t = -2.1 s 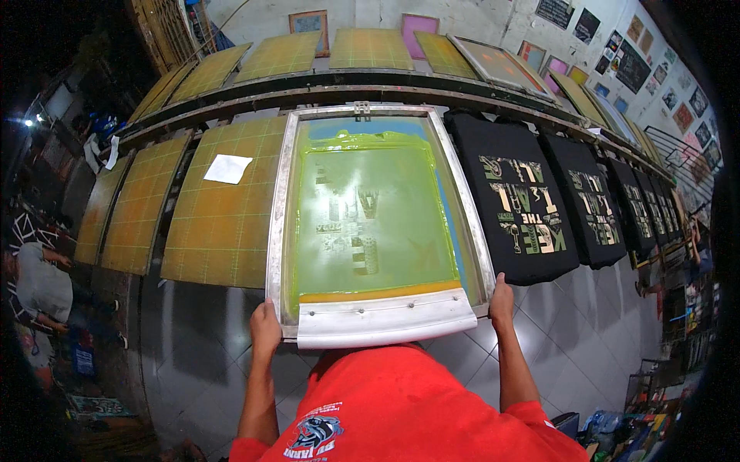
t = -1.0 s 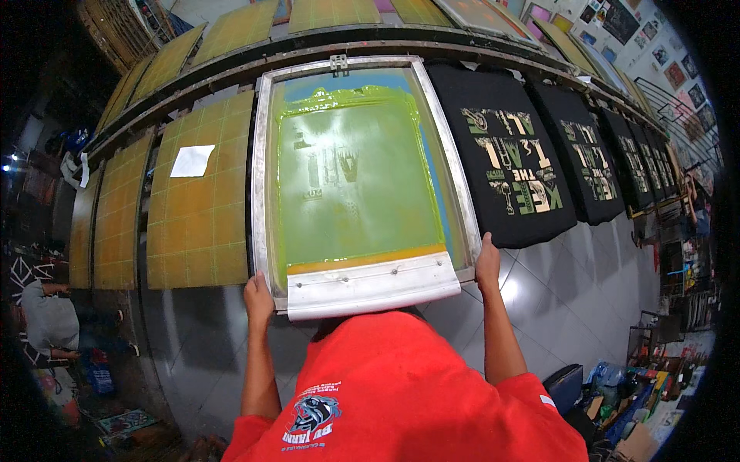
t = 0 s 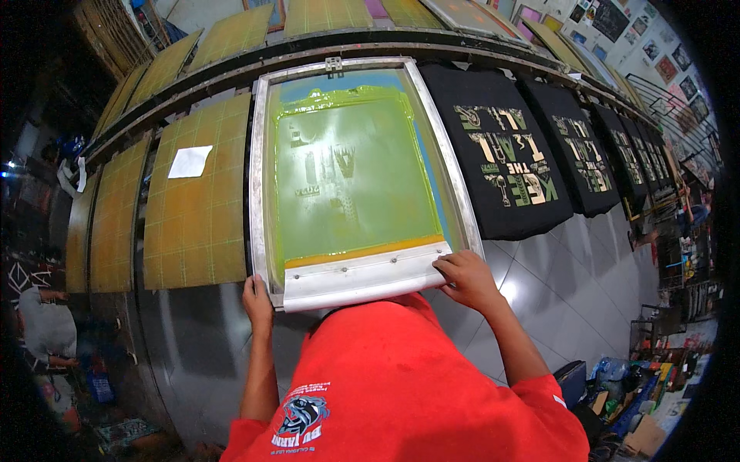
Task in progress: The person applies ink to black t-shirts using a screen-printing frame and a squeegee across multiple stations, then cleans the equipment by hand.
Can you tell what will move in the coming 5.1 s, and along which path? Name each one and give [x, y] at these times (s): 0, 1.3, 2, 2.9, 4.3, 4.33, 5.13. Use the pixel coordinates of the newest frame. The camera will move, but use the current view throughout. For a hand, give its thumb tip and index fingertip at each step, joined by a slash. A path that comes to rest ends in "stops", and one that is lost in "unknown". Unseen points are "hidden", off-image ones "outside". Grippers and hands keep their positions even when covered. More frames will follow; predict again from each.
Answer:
metal squeegee with yellow blade: [367, 275] [322, 167] [294, 151] [335, 98] [337, 106] [337, 102] [344, 100]
left hand: [256, 277]/[256, 277] [280, 219]/[271, 207] [266, 180]/[255, 176] [276, 104]/[279, 91] [274, 111]/[279, 101] [274, 109]/[279, 100] [286, 109]/[292, 105]
right hand: [443, 284]/[437, 264] [373, 103]/[362, 95] [331, 101]/[321, 95] [401, 97]/[397, 87] [399, 101]/[397, 94] [402, 100]/[400, 93] [401, 94]/[398, 90]

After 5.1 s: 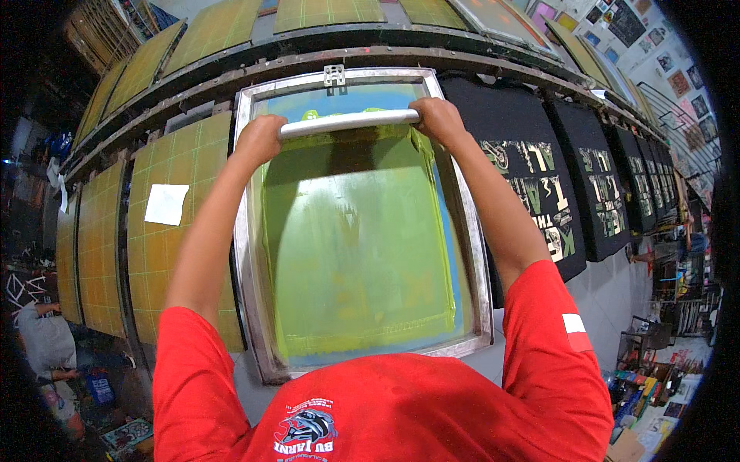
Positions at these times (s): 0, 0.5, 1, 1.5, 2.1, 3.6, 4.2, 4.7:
metal squeegee with yellow blade: [347, 124] [343, 176] [368, 326] [377, 357] [374, 350] [356, 237] [333, 103] [351, 226]
left hand: [273, 139]/[280, 132] [256, 194]/[260, 177] [285, 341]/[287, 330] [299, 376]/[306, 365] [309, 370]/[307, 358] [276, 263]/[283, 245] [258, 123]/[262, 109] [252, 255]/[260, 233]
right hand: [419, 121]/[415, 115] [428, 171]/[425, 152] [446, 318]/[449, 308] [444, 354]/[445, 343] [449, 343]/[446, 334] [437, 234]/[428, 218] [407, 103]/[405, 89] [447, 225]/[442, 205]

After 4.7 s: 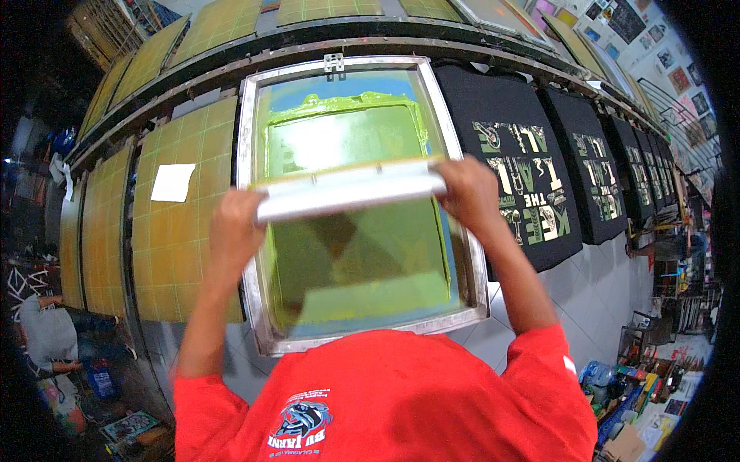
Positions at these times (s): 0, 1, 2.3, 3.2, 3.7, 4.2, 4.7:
aluminum screen-printing frame with green ink: [354, 201] [354, 201] [417, 211] [544, 429] [541, 443] [576, 441] [605, 414]
metal squeegee with yellow blade: [349, 191] [368, 326] [414, 354] [469, 461] [477, 451] [512, 441] [563, 416]
left hand: [255, 219]/[264, 197] [326, 356]/[309, 333] [283, 345]/[278, 338] [489, 432]/[476, 417] [525, 419]/[517, 403] [573, 399]/[566, 382] [611, 371]/[606, 359]
right hand: [441, 193]/[435, 173] [436, 333]/[439, 314] [539, 320]/[533, 312] outside outside outside outside

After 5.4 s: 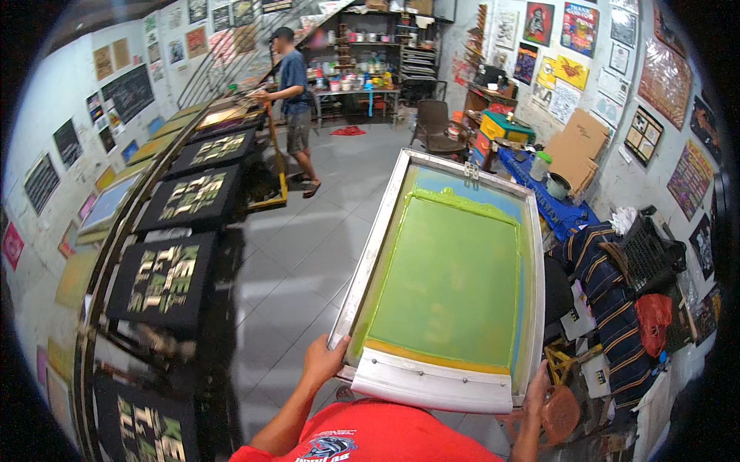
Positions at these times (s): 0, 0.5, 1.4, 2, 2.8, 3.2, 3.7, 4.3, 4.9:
aluminum screen-printing frame with green ink: [449, 277] [448, 184] [419, 98] [399, 78] [355, 65] [324, 70] [289, 77] [267, 84] [260, 89]
metal squeegee with yellow blade: [435, 378] [432, 267] [413, 141] [404, 110] [366, 86] [343, 83] [310, 86] [288, 88] [281, 92]
left hand: [346, 338]/[334, 344] [376, 217]/[363, 227] [378, 123]/[371, 131] [373, 99]/[369, 106] [339, 84]/[337, 89] [321, 87]/[319, 91] [295, 89]/[294, 94] [281, 93]/[281, 98] [273, 95]/[275, 100]
right hand: [546, 361]/[534, 365] [525, 282]/[514, 293] [474, 144]/[473, 155] [449, 105]/[450, 115] [396, 77]/[396, 84] [356, 71]/[356, 77] [315, 75]/[317, 80] [284, 79]/[287, 84] [277, 85]/[279, 91]

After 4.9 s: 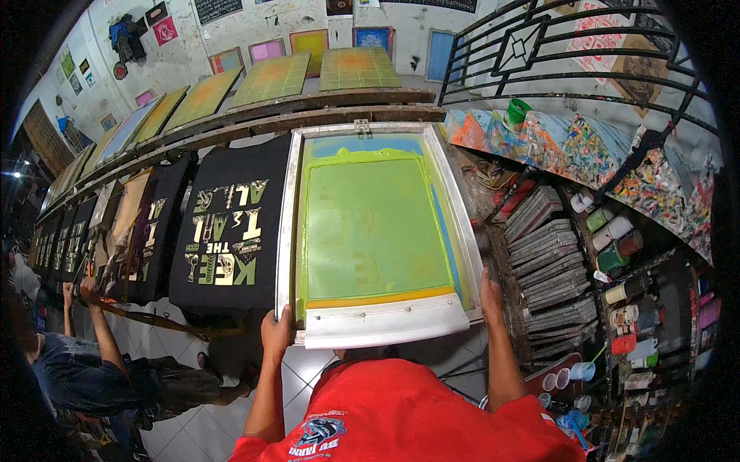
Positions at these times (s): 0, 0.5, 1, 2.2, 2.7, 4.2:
metal squeegee with yellow blade: [385, 319] [387, 313] [387, 315] [389, 304] [379, 180] [382, 274]
left hand: [286, 306]/[284, 313] [288, 299]/[286, 308] [290, 298]/[287, 305] [332, 325]/[330, 308] [318, 190]/[321, 177] [316, 281]/[317, 272]
right hand: [485, 270]/[478, 282] [488, 266]/[480, 276] [488, 268]/[484, 275] [460, 311]/[451, 291] [437, 183]/[438, 175] [451, 275]/[451, 264]

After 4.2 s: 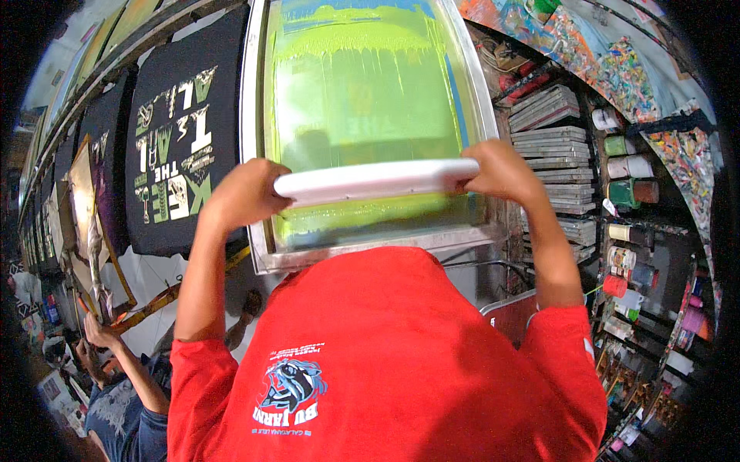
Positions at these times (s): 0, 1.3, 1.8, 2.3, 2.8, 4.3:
metal squeegee with yellow blade: [376, 182] [356, 28] [366, 89] [374, 186] [379, 235] [378, 219]
left hand: [285, 201]/[286, 187] [282, 42]/[288, 31] [274, 106]/[276, 89] [284, 211]/[290, 191] [306, 264]/[304, 241] [303, 246]/[304, 225]
right hand: [467, 186]/[467, 169] [428, 27]/[424, 22] [457, 97]/[458, 79] [471, 189]/[463, 174] [467, 235]/[460, 216] [465, 226]/[459, 205]

